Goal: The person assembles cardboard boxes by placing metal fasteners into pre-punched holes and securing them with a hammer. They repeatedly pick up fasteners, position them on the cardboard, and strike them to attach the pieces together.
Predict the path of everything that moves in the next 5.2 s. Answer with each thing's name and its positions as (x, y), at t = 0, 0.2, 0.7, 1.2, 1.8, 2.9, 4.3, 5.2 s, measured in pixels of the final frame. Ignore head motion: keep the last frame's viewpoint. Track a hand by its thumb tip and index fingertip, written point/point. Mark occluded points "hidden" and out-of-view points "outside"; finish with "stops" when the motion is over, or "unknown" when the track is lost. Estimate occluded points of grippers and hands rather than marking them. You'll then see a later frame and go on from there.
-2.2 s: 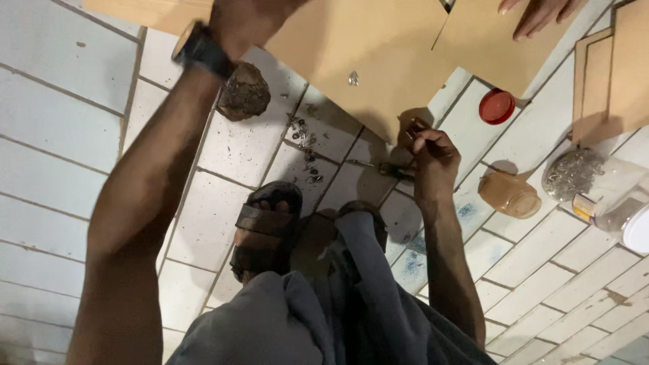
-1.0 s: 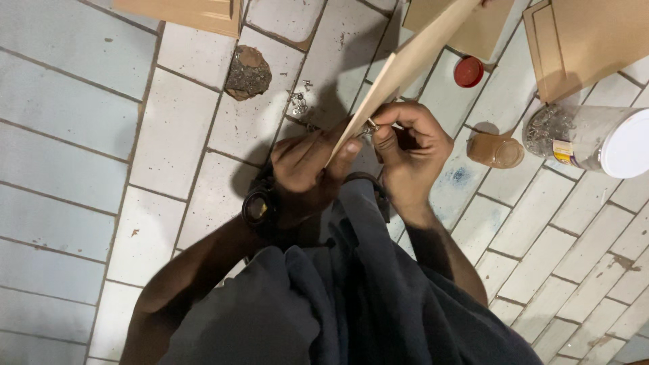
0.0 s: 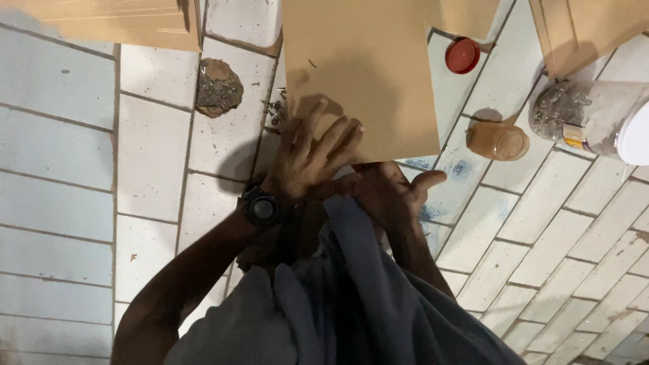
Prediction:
tan cardboard sheet: (359, 66) (356, 63) (318, 34) (321, 23) (322, 23) (324, 27) stops
dark-handled screwdriver: (381, 138) (381, 138) (381, 138) (382, 144) (354, 115) (359, 100) stops
left hand: (359, 169)/(357, 128) (356, 164)/(360, 130) (324, 86)/(323, 79) (324, 66)/(324, 61) (323, 70)/(321, 63) (323, 68)/(321, 62) stops
right hand: (423, 167)/(363, 146) (364, 151)/(357, 139) (337, 92)/(333, 98) (386, 152)/(383, 132) (350, 119)/(350, 87) (355, 105)/(348, 72) (355, 105)/(348, 73) (353, 108)/(348, 78)

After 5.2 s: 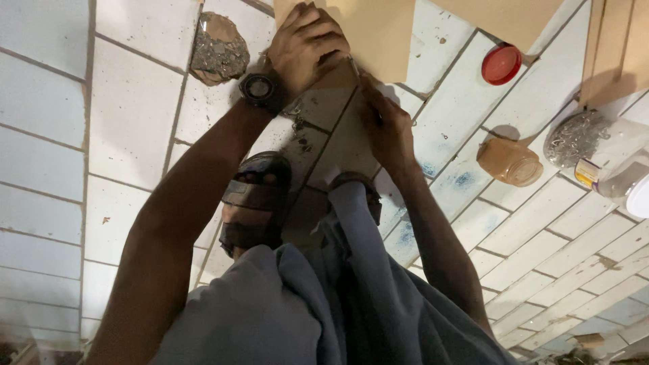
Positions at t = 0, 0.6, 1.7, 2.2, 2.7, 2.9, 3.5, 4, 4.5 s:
tan cardboard sheet: (353, 15) (352, 15) outside outside outside outside outside (325, 2) (308, 74)
dark-handled screwdriver: (369, 101) (358, 112) (354, 173) stops
wooden-handled hammer: hidden hidden hidden hidden outside outside outside (482, 5) (391, 173)
left hand: (344, 54)/(340, 49) (346, 56)/(344, 45) (340, 65)/(338, 59) (338, 66)/(335, 59) (336, 67)/(334, 62) (335, 68)/(333, 62) (337, 66)/(334, 59) (333, 72)/(342, 39) (333, 98)/outside
right hand: (366, 109)/(367, 75) (359, 105)/(357, 84) (560, 50)/(513, 19) outside outside outside outside outside (394, 167)/(402, 142)

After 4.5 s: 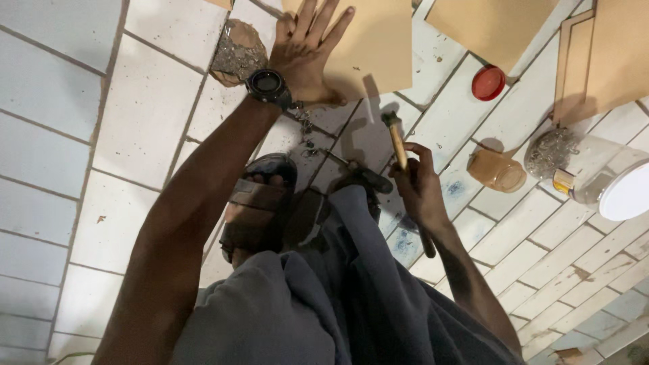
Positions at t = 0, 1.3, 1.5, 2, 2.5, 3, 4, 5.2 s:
tan cardboard sheet: (355, 25) (355, 25) (355, 25) (355, 25) (355, 25) (355, 25) (347, 18) (591, 86)
wooden-handled hammer: (404, 164) (407, 139) (415, 133) (405, 121) (384, 130) (409, 130) (430, 152) (416, 152)
left hand: (341, 104)/(346, 11) (336, 87)/(339, 0) (336, 85)/outside (334, 84)/(337, 1) (332, 78)/outside (334, 99)/(343, 4) (337, 112)/(341, 61) (285, 101)/(288, 88)
right hand: (399, 165)/(406, 144) (405, 170)/(412, 150) (403, 166)/(404, 155) (399, 152)/(403, 150) (393, 155)/(398, 152) (402, 151)/(409, 146) (411, 191)/(437, 170) outside

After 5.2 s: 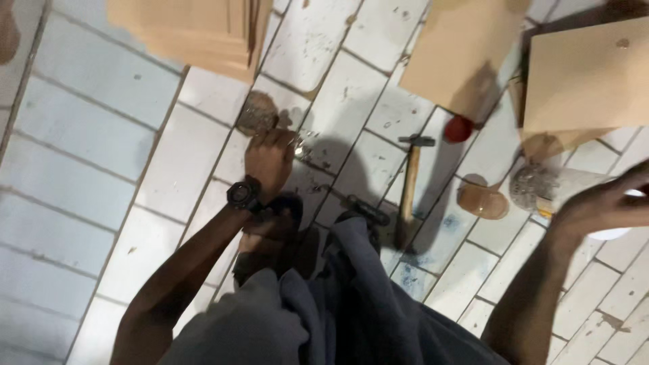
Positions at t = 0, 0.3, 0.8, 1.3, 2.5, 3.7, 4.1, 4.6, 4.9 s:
tan cardboard sheet: (172, 15) (172, 15) (172, 15) (172, 15) (172, 15) (172, 15) (172, 15) (143, 3) (208, 66)
metal ring fastener: hidden hidden (300, 161) (317, 178) (290, 172) (341, 185) (354, 188) (373, 191) (365, 186)
left hand: (296, 144)/(298, 135) (304, 161)/(306, 148) (299, 161)/(297, 156) (313, 181)/(315, 169) (291, 168)/(293, 171) (336, 187)/(338, 177) (342, 187)/(351, 170) (252, 54)/outside (282, 144)/(284, 136)
right hand: (633, 158)/(629, 148) (366, 182)/(367, 174) (332, 175)/(335, 169) (324, 177)/(321, 176) (332, 165)/(329, 161) (345, 187)/(349, 184) (351, 185)/(357, 181) (382, 184)/(384, 183) (370, 187)/(372, 187)

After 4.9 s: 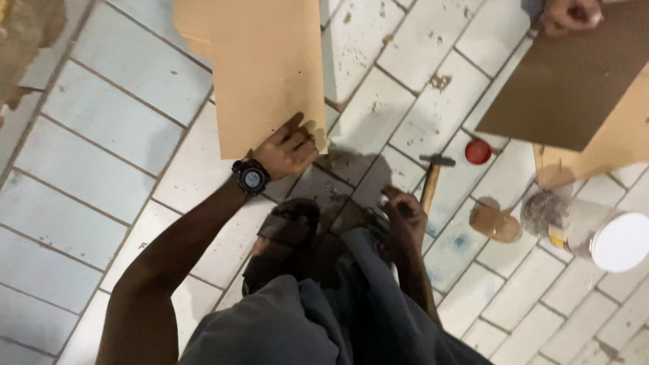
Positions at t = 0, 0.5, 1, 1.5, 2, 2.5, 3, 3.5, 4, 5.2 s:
tan cardboard sheet: (267, 71) (371, 141) (374, 153) (395, 168) (394, 169) (366, 151) (390, 136) (380, 128) stops
dark-handled screwdriver: (373, 219) (373, 219) (373, 219) (373, 219) (373, 219) (373, 219) (373, 219) (373, 219) (389, 210) (379, 186)
metal ring fastener: (385, 200) (381, 185) (378, 217) (379, 208) (378, 211) (360, 188) hidden hidden hidden hidden
left hand: (308, 151)/(311, 144) (338, 182)/(321, 156) (345, 166)/(345, 163) (367, 186)/(367, 179) (370, 195)/(365, 191) (342, 171)/(337, 177) (373, 175)/(375, 154) (363, 155)/(366, 148) (362, 158)/(365, 150) (366, 156)/(367, 152)
right hand: (389, 201)/(392, 201) (381, 181)/(389, 182) (395, 207)/(396, 203) (389, 201)/(385, 203) (380, 197)/(391, 196) (336, 230)/(364, 185) (385, 181)/(376, 182) (383, 176)/(370, 178) (381, 212)/(385, 194) (370, 189)/(371, 172)

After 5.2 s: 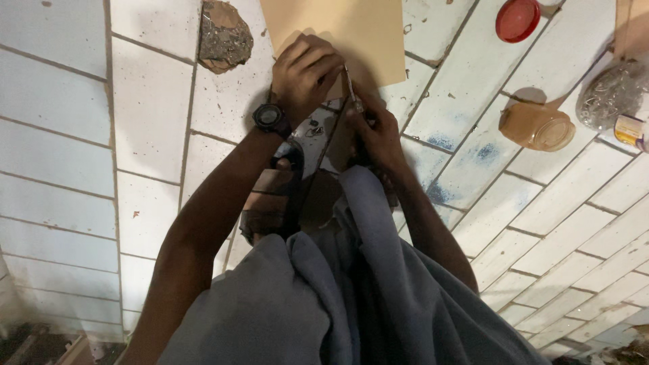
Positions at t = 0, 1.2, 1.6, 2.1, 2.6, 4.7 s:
tan cardboard sheet: (337, 22) (337, 19) outside stops
dark-handled screwdriver: (358, 109) (361, 108) (385, 118) (388, 133) stops
right hand: (352, 112)/(353, 85) (351, 111)/(353, 76) (376, 131)/(385, 100) (407, 117)/(420, 89) (420, 99)/(431, 68) unknown

